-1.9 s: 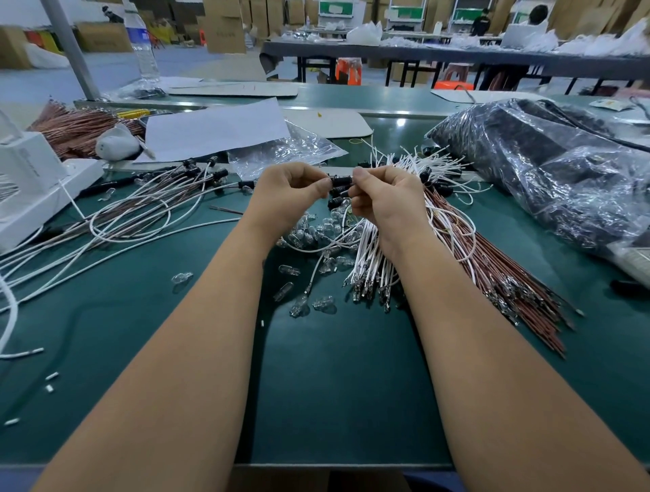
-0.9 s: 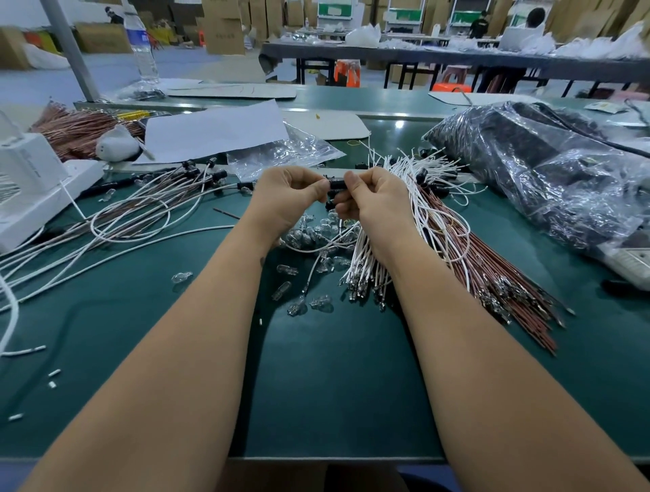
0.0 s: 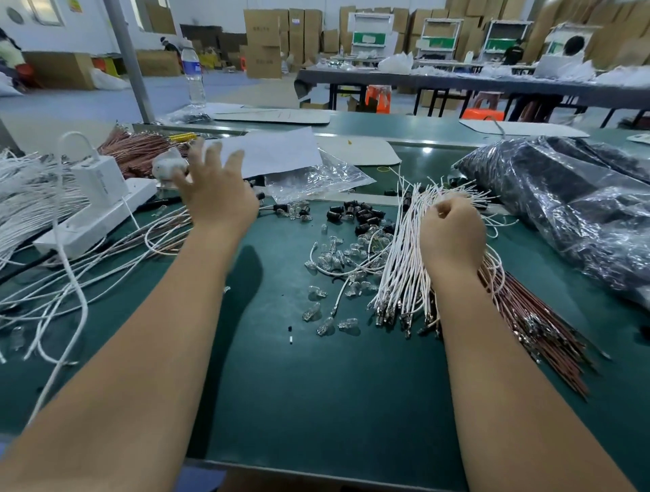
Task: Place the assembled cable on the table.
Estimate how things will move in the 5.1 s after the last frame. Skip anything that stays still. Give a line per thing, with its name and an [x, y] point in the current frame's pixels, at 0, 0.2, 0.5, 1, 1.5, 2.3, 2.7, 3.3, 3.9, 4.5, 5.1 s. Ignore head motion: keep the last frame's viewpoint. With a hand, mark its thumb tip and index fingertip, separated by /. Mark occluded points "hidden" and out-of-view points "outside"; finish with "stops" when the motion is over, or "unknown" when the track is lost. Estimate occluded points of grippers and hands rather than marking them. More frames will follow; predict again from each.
white wire with metal terminal: hidden hidden hidden [399, 195] [400, 184] [421, 143] [405, 158] [446, 176] [481, 235] [499, 225] [491, 226]
left hand: [239, 189]/[239, 153] [320, 198]/[331, 190] [359, 217]/[375, 215] [372, 197]/[390, 169] [357, 183]/[352, 207] [338, 198]/[351, 195] [333, 190]/[347, 190] [338, 195]/[352, 192] [354, 213]/[354, 201] [352, 227]/[367, 217] [348, 215]/[347, 193]
right hand: [436, 207]/[431, 212] [412, 235]/[426, 238] [423, 235]/[424, 236] [389, 187]/[386, 191] [434, 190]/[431, 198] [442, 195]/[424, 178] [436, 220]/[417, 216] [517, 228]/[529, 205] [414, 198]/[404, 199] [393, 218]/[385, 219] [392, 221]/[378, 215]

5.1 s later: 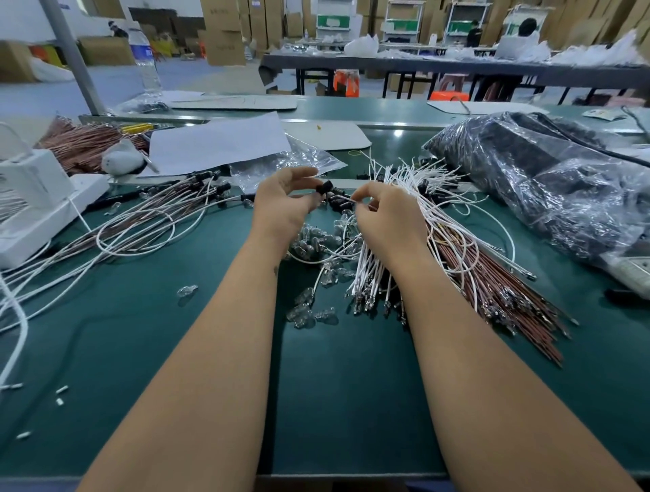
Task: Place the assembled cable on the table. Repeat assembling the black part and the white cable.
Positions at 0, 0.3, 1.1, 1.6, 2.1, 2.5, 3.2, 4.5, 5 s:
white wire with metal terminal: [462, 202] [463, 204] [466, 207] [465, 208] [465, 207] [461, 207] [457, 208] [218, 251] [195, 266]
black plastic socket: [324, 188] [324, 189] [327, 193] [332, 193] [333, 193] [338, 195] [344, 194] [351, 193] [345, 194]
left hand: [320, 200]/[316, 176] [317, 200]/[318, 176] [316, 202]/[325, 180] [322, 203]/[329, 183] [324, 200]/[329, 184] [328, 198]/[329, 183] [332, 193]/[330, 194] [333, 190]/[345, 187] [331, 194]/[338, 198]
right hand: [365, 203]/[350, 198] [369, 199]/[356, 193] [365, 196]/[351, 191] [364, 194]/[352, 190] [363, 196]/[350, 191] [352, 200]/[346, 186] [340, 198]/[338, 189] [352, 192]/[351, 191] [348, 196]/[348, 182]

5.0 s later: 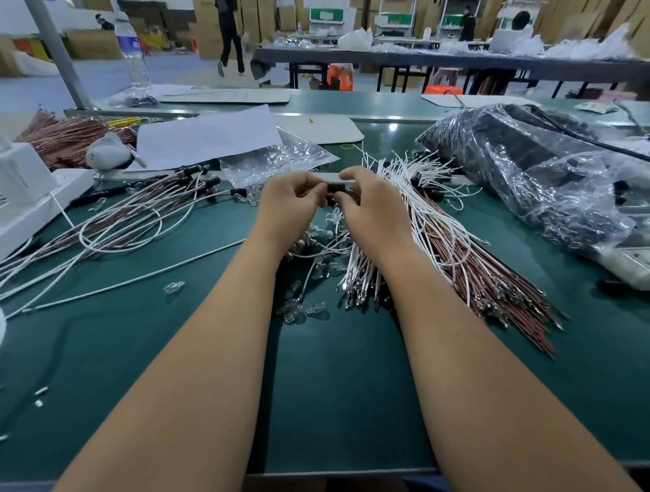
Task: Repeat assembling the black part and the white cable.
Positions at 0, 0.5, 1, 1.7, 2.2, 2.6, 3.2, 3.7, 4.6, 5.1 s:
black plastic socket: [336, 188] [327, 181] [332, 179] [340, 178] [339, 181] [339, 173] [344, 189] [335, 184] [316, 180] [331, 194]
brown wire with metal terminal: hidden hidden hidden hidden hidden hidden [467, 229] [492, 226] [432, 213] [433, 219]
left hand: [322, 187]/[330, 192] [314, 182]/[320, 181] [320, 183]/[323, 181] [329, 182]/[333, 183] [327, 187]/[339, 178] [327, 180]/[329, 173] [333, 186]/[339, 184] [322, 185]/[326, 185] [308, 182]/[311, 180] [322, 191]/[324, 192]
right hand: [339, 190]/[339, 175] [356, 175]/[352, 178] [354, 175]/[349, 176] [353, 172]/[349, 175] [343, 174]/[339, 176] [396, 142]/[383, 152] [453, 223]/[460, 228] [470, 216]/[465, 220] [364, 186]/[350, 183] [361, 187]/[351, 187]

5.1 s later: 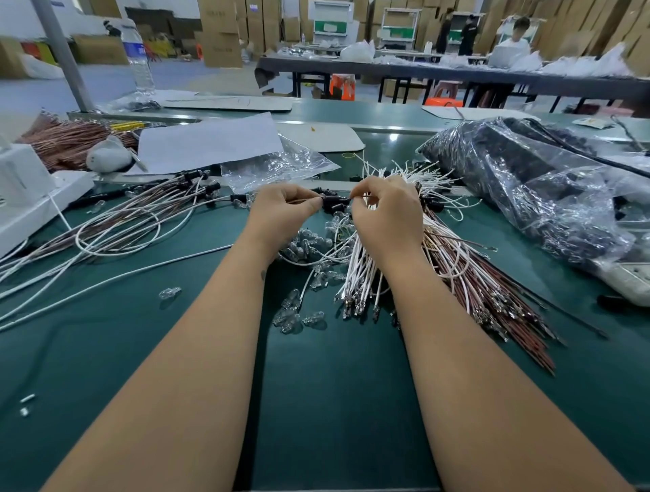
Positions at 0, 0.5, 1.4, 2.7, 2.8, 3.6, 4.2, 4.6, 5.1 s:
white wire with metal terminal: [173, 262] [172, 261] [186, 239] [182, 246] [182, 246] [183, 249] [183, 253] [174, 256] [178, 259]
black plastic socket: [330, 202] [332, 198] [344, 193] [329, 190] [329, 190] [340, 197] [339, 190] [340, 195] [322, 187]
brown wire with metal terminal: [432, 229] [425, 225] [351, 195] [256, 222] [256, 222] [262, 230] [259, 235] [256, 235] [241, 245]
left hand: [321, 199]/[323, 199] [322, 196]/[324, 198] [308, 192]/[323, 167] [315, 192]/[319, 192] [316, 192]/[320, 191] [328, 203]/[331, 212] [329, 196]/[331, 203] [329, 205]/[342, 203] [314, 192]/[317, 197]
right hand: [361, 195]/[351, 195] [369, 201]/[346, 192] [352, 192]/[346, 188] [359, 200]/[347, 189] [357, 192]/[348, 189] [356, 190]/[352, 186] [343, 192]/[339, 189] [344, 188]/[344, 192] [329, 228]/[321, 226]

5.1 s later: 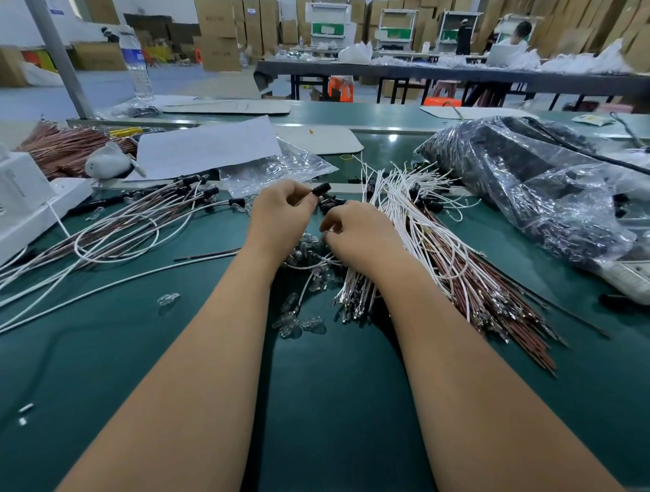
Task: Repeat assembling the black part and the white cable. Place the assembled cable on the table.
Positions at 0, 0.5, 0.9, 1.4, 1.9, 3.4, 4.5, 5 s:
white wire with metal terminal: [178, 265] [180, 266] [179, 266] [178, 267] [174, 268] [174, 268] [165, 273] [160, 278]
black plastic socket: [321, 190] [324, 193] [332, 203] [335, 202] [337, 202] [338, 203] [314, 181] [310, 172]
small clear bulb: hidden [334, 228] [354, 194] [351, 197] [347, 200] [348, 201] [354, 187] [348, 187]
left hand: [313, 195]/[316, 200] [316, 199]/[317, 208] [323, 208]/[326, 214] [326, 205]/[329, 214] [327, 202]/[329, 211] [332, 210]/[332, 206] [308, 190]/[314, 184] [305, 182]/[310, 180]
right hand: [328, 231]/[320, 229] [335, 222]/[332, 220] [355, 189]/[355, 191] [357, 194]/[352, 191] [351, 199]/[348, 195] [352, 200]/[352, 201] [358, 192]/[351, 190] [351, 189]/[348, 190]

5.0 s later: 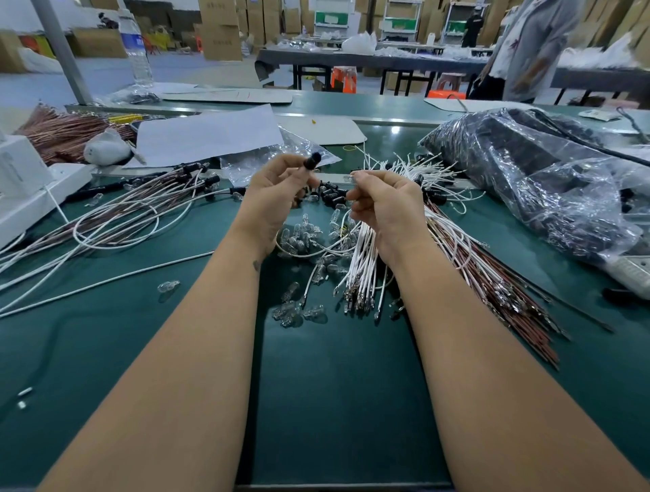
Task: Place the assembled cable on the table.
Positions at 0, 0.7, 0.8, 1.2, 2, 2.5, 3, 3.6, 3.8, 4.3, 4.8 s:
white wire with metal terminal: [160, 266] [169, 272] [169, 273] [171, 271] [168, 267] [169, 267] [160, 268] [174, 264] [175, 264] [133, 245] hidden
black plastic socket: [313, 160] [330, 186] [332, 189] [334, 190] [336, 191] [336, 197] [332, 194] [338, 184] [344, 181] [278, 137] hidden
brown wire with metal terminal: hidden hidden hidden hidden hidden [243, 240] [234, 243] [244, 242] [246, 242] [195, 175] hidden
left hand: [308, 171]/[313, 169] [320, 185]/[325, 192] [320, 187]/[326, 194] [323, 188]/[326, 195] [326, 195]/[328, 191] [326, 200]/[330, 193] [324, 196]/[327, 196] [330, 190]/[334, 197] [332, 186]/[337, 192] [238, 139]/[236, 138] [274, 186]/[283, 170]
right hand: [354, 179]/[351, 180] [354, 181]/[354, 184] [353, 182]/[353, 183] [351, 186]/[351, 187] [351, 187]/[349, 186] [349, 195]/[349, 197] [341, 190]/[343, 195] [349, 176]/[346, 181] [357, 177]/[355, 177] [372, 175]/[363, 167] [381, 212]/[386, 215]

